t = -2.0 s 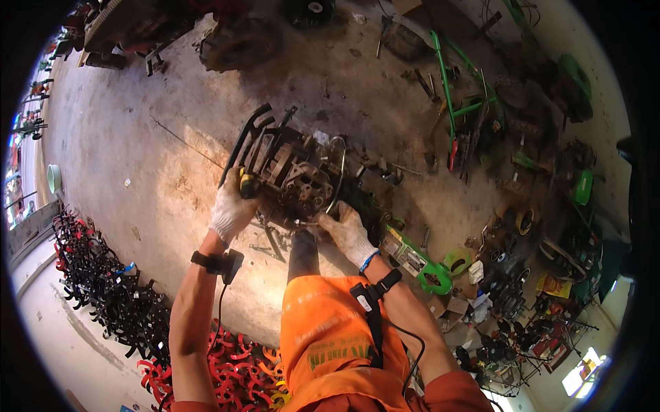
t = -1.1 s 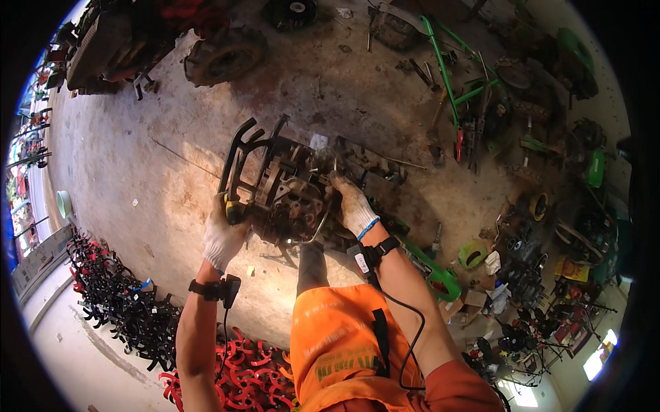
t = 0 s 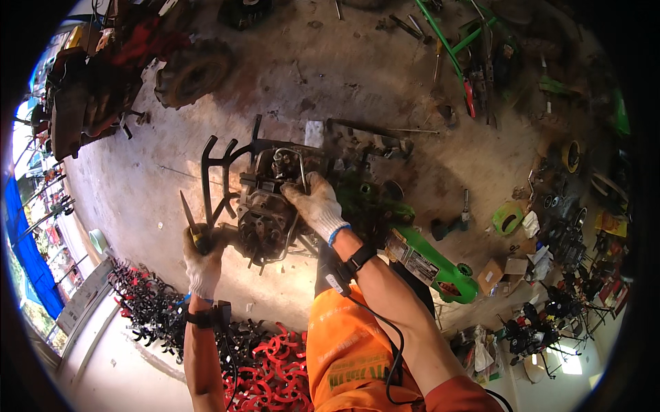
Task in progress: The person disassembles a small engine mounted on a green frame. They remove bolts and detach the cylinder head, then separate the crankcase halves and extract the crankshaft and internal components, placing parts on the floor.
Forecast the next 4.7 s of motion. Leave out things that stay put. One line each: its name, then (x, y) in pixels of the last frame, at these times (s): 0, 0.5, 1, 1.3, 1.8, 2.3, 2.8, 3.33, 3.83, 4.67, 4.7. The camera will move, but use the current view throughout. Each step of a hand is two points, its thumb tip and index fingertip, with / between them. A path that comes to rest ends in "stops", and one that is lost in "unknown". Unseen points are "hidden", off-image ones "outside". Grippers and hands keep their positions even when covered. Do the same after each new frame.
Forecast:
yellow-handled needle-nose pliers: (194, 229) (188, 229) (275, 312) (327, 299) (353, 278) (359, 269) (359, 259) (357, 249) stops
left hand: (223, 238)/(207, 227) (217, 242)/(203, 228) (285, 310)/(285, 312) (332, 303)/(337, 305) (352, 278)/(358, 281) (359, 270)/(365, 273) (357, 261)/(368, 262) (355, 253)/(363, 253) (358, 250)/(361, 248) (356, 250)/(355, 252) (354, 250)/(351, 252)
right hand: (285, 188)/(303, 178) (320, 218)/(328, 197) (411, 286)/(406, 240) (424, 276)/(409, 234) (439, 248)/(426, 203) (440, 247)/(426, 200) (443, 246)/(427, 197) (449, 245)/(432, 192) (453, 241)/(434, 190) (463, 246)/(444, 189) (463, 246)/(444, 189)

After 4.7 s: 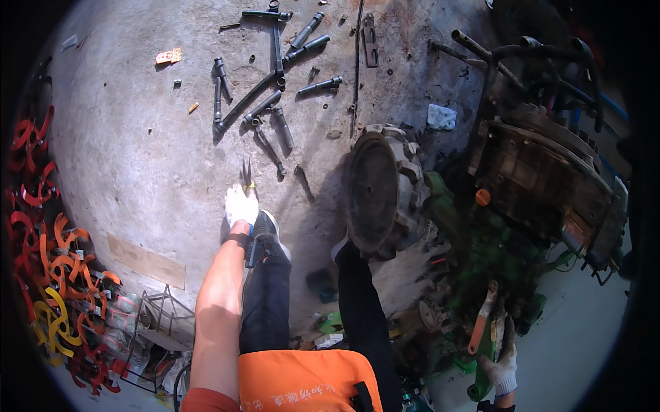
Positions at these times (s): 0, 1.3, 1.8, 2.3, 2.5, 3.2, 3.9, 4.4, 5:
yellow-handled needle-nose pliers: (247, 183) (257, 199) (257, 199) (257, 199) (257, 199) hidden hidden hidden hidden
small metal combination wrench: (304, 182) (449, 405) (532, 391) (560, 323) (561, 293) (546, 220) (567, 252) (565, 261) (536, 229)
left hand: (248, 187)/(237, 181) (398, 395)/(397, 376) (503, 388)/(500, 371) (535, 329)/(527, 313) (538, 304)/(524, 293) (513, 240)/(503, 233) (534, 288)/(519, 289) (527, 288)/(528, 281) (526, 239)/(519, 239)
right hand: (482, 358)/(509, 317) (447, 329)/(455, 294) (487, 336)/(479, 305) (541, 292)/(533, 282) (548, 275)/(540, 269) (555, 214)/(544, 201) (573, 240)/(561, 233) (571, 241)/(565, 239) (550, 204)/(541, 196)

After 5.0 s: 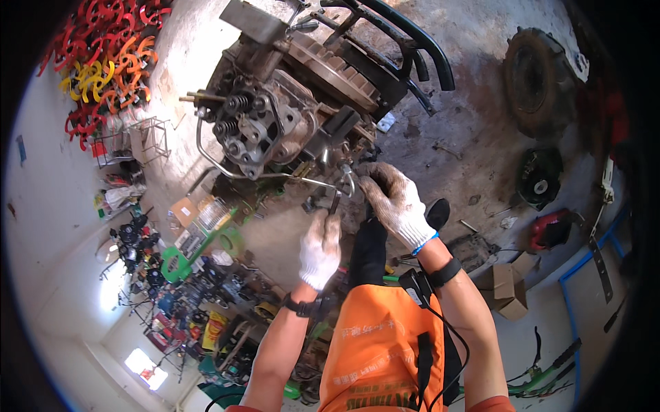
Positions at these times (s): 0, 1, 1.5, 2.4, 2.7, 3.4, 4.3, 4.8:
small metal combination wrench: (335, 204) (328, 194) (334, 177) (340, 174) (365, 146) (333, 177) (378, 158) (345, 168)
left hand: (335, 223)/(331, 220) (345, 201)/(348, 205) (339, 190)/(350, 198) (350, 183)/(354, 195) (385, 161)/(390, 146) (331, 185)/(333, 195) (391, 172)/(402, 167) (342, 177)/(343, 186)
right hand: (363, 185)/(362, 175) (348, 169)/(350, 161) (372, 153)/(375, 109) (355, 154)/(352, 112) (368, 140)/(364, 117) (357, 150)/(344, 104) (375, 149)/(362, 114) (354, 153)/(353, 99)

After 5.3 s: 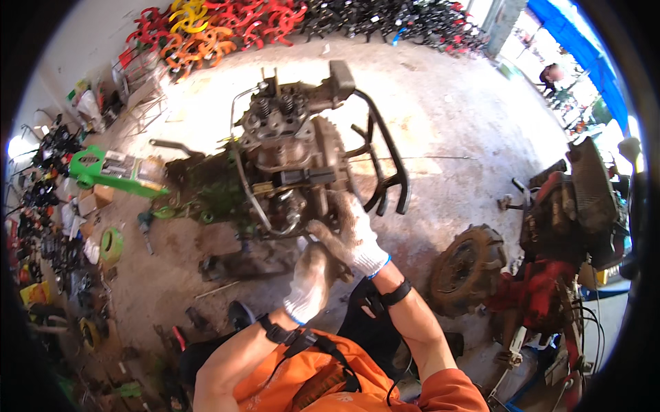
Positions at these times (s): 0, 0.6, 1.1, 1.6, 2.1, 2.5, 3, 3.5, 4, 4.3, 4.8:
small metal combination wrench: (311, 240) (269, 252) (272, 248) (280, 239) (275, 235) (321, 232) (278, 239) (305, 235) (281, 242) (273, 234) (290, 240)
left hand: (312, 255)/(322, 257) (267, 261)/(264, 272) (279, 253)/(283, 261) (275, 252)/(274, 254) (268, 246)/(265, 251) (326, 249)/(333, 242) (269, 239)/(265, 239) (313, 244)/(321, 235) (267, 257)/(265, 248) (258, 238)/(255, 236) (297, 254)/(303, 251)
right hand: (311, 223)/(326, 193) (290, 228)/(305, 223) (298, 233)/(307, 220) (313, 234)/(330, 213) (308, 229)/(328, 198) (347, 229)/(357, 208) (294, 242)/(300, 224) (324, 236)/(327, 221) (305, 246)/(308, 229) (290, 236)/(295, 226) (316, 241)/(314, 230)

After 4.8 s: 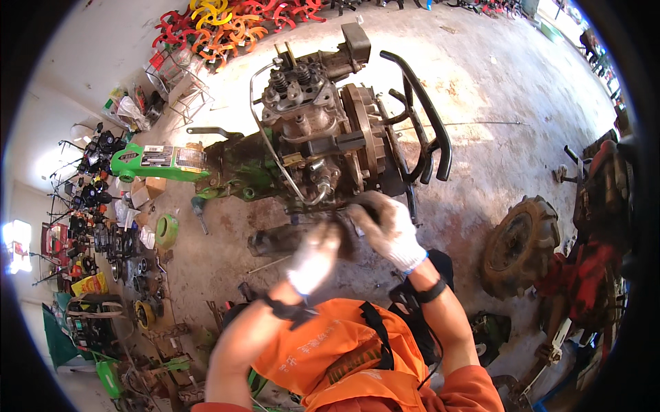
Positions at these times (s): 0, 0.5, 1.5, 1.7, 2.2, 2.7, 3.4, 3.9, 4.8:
small metal combination wrench: (332, 211) (331, 212) (351, 203) (366, 208) (305, 205) (306, 208) (319, 211) (298, 199) (310, 206)
left hand: (338, 226)/(346, 222) (320, 240)/(316, 231) (366, 215)/(377, 210) (394, 221)/(403, 222) (289, 216)/(289, 210) (297, 221)/(290, 217) (305, 240)/(302, 228) (277, 203)/(274, 200) (291, 224)/(288, 220)
right hand: (355, 211)/(355, 201) (359, 218)/(357, 203) (388, 201)/(385, 191) (428, 191)/(422, 178) (323, 203)/(325, 210) (329, 203)/(329, 211) (342, 214)/(341, 214) (328, 199)/(328, 210) (330, 202)/(330, 203)

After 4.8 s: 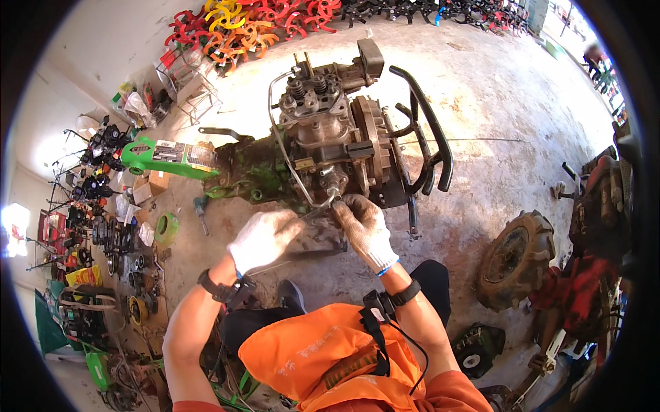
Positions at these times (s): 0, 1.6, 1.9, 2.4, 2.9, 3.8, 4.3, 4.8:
small metal combination wrench: (316, 211) (310, 206) (344, 232) (296, 213) (298, 212) (306, 213) stops
left hand: (297, 227)/(293, 224) (294, 208)/(280, 211) (349, 250)/(353, 261) (309, 240)/(323, 245) (310, 234)/(321, 243) (313, 236)/(325, 248) stops
right hand: (336, 208)/(335, 209) (335, 207)/(335, 211) (349, 210)/(348, 213) (349, 198)/(339, 204) (356, 214)/(363, 200) (370, 202)/(373, 195) (368, 204)/(364, 192) (361, 210)/(354, 197)

